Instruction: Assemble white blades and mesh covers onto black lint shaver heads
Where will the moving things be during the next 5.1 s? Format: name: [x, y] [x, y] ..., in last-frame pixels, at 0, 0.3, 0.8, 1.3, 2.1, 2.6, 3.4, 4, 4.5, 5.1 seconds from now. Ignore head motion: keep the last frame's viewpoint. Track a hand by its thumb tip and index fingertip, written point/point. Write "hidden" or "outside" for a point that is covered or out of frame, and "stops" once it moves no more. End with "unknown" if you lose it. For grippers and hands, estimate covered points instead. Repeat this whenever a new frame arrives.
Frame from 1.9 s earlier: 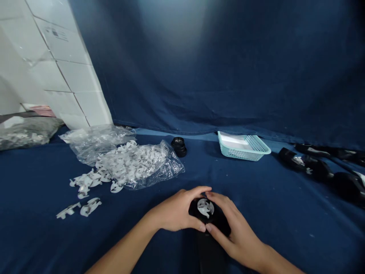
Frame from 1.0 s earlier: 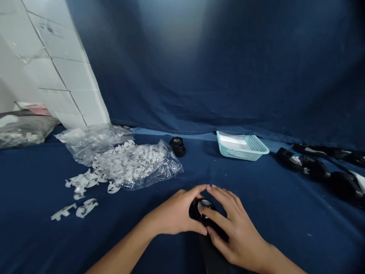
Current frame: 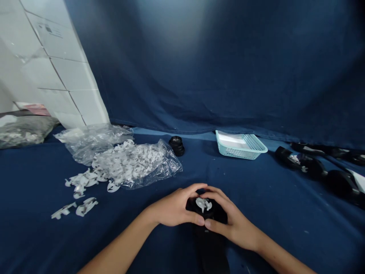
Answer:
black lint shaver: [209, 236] [207, 240] [209, 235] [214, 240] [217, 239] [218, 235] [216, 234] [208, 213] [208, 212] [209, 223]
white shaver blade: [204, 205] [206, 211] [207, 208] [211, 212] [210, 211] [209, 210] [211, 212] [210, 210] [211, 210] [206, 201]
round metal mesh cover: [176, 141] [176, 141] [176, 141] [176, 141] [176, 141] [176, 141] [176, 141] [172, 141] [176, 130] [215, 179]
left hand: [207, 226]/[209, 184] [205, 239]/[209, 185] [210, 236]/[211, 183] [216, 243]/[214, 186] [212, 241]/[213, 187] [214, 240]/[212, 185] [212, 242]/[210, 186] [209, 243]/[208, 187] [208, 241]/[208, 188] [208, 227]/[203, 178]
right hand: [206, 224]/[202, 198] [207, 235]/[202, 199] [220, 216]/[213, 200] [215, 210]/[214, 211] [215, 210]/[216, 215] [211, 209]/[213, 213] [216, 193]/[212, 191] [172, 140]/[171, 134] [173, 131]/[174, 125] [216, 184]/[224, 178]

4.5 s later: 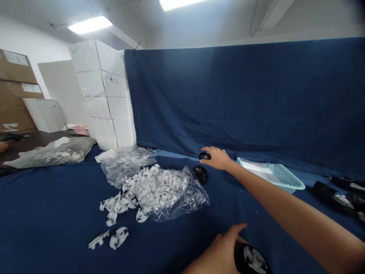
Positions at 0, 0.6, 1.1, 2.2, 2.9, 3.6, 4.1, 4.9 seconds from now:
black lint shaver: [252, 263] outside outside outside outside outside outside outside
white shaver blade: [255, 260] [251, 247] hidden hidden hidden hidden hidden hidden
round metal mesh cover: [205, 156] [261, 221] [250, 242] [255, 248] [256, 250] [258, 252] [258, 252] [252, 243]
left hand: outside/[246, 227] outside/[240, 214] outside/[241, 215] outside/[252, 220] outside/[261, 245] outside/[262, 255] outside/[262, 256] [255, 272]/[254, 245]
right hand: [202, 158]/[202, 151] [265, 228]/[271, 220] [252, 258]/[254, 237] [256, 262]/[251, 234] [256, 259]/[257, 219] [253, 261]/[255, 222] [255, 267]/[255, 221] [267, 267]/[268, 236]

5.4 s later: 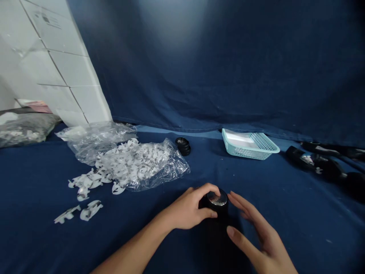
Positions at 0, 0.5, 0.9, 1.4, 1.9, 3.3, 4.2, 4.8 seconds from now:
black lint shaver: [218, 231] [226, 238] [227, 238] [230, 238] [231, 236] [232, 242] [225, 250] [221, 245]
round metal mesh cover: [217, 198] [223, 205] [223, 204] [224, 204] [223, 203] [227, 208] [246, 231] [241, 227]
left hand: [217, 217]/[221, 199] [219, 224]/[227, 206] [224, 224]/[225, 201] [225, 224]/[224, 203] [221, 217]/[219, 196] [217, 222]/[217, 206] [219, 194]/[246, 208] [217, 195]/[234, 207]
right hand: [231, 222]/[231, 195] [228, 218]/[231, 190] [221, 212]/[226, 184] [220, 212]/[225, 182] [229, 217]/[227, 180] [221, 221]/[230, 183] [229, 243]/[250, 199] [228, 249]/[231, 203]

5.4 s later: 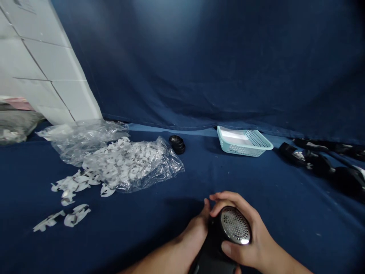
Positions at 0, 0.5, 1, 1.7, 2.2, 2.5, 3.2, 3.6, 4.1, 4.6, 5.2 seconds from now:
black lint shaver: [214, 250] [211, 243] [201, 212] [211, 192] [212, 194] [211, 193] [208, 188] [210, 187] [223, 194] [229, 209] [211, 193]
round metal mesh cover: [235, 225] [229, 223] [225, 201] [233, 192] [233, 195] [234, 194] [225, 191] [226, 190] hidden hidden [233, 191]
left hand: [208, 195]/[226, 211] [201, 189]/[223, 213] [205, 190]/[206, 192] [214, 211]/[204, 181] [209, 210]/[205, 176] [208, 209]/[206, 176] [213, 206]/[205, 182] [214, 205]/[204, 176] [218, 218]/[211, 183] [211, 202]/[207, 187] [213, 201]/[209, 188]
right hand: [228, 246]/[217, 200] [217, 239]/[215, 199] [218, 215]/[222, 190] [226, 201]/[229, 182] [233, 185]/[221, 185] [232, 184]/[219, 191] [228, 188]/[223, 190] [230, 183]/[221, 189] [232, 183]/[226, 192] [231, 186]/[223, 196] [233, 191]/[225, 186]

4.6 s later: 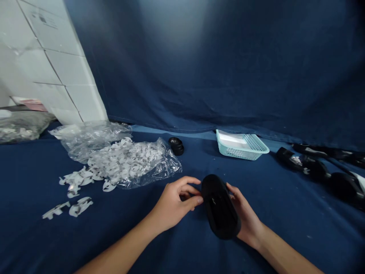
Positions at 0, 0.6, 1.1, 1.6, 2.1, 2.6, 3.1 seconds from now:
black lint shaver: [220, 206] [204, 191] [206, 190] [210, 191] [223, 212] [225, 212] [222, 209]
round metal mesh cover: hidden [225, 189] [227, 194] [230, 196] hidden hidden hidden
left hand: [203, 198]/[201, 185] [204, 196]/[203, 187] [205, 198]/[204, 183] [209, 204]/[204, 181] [224, 233]/[212, 192] [225, 235]/[211, 195] [221, 231]/[213, 188]
right hand: [224, 186]/[216, 194] [224, 189]/[218, 185] [219, 201]/[221, 197] [229, 193]/[222, 192] [242, 191]/[230, 199] [247, 193]/[231, 198] [240, 189]/[229, 199]

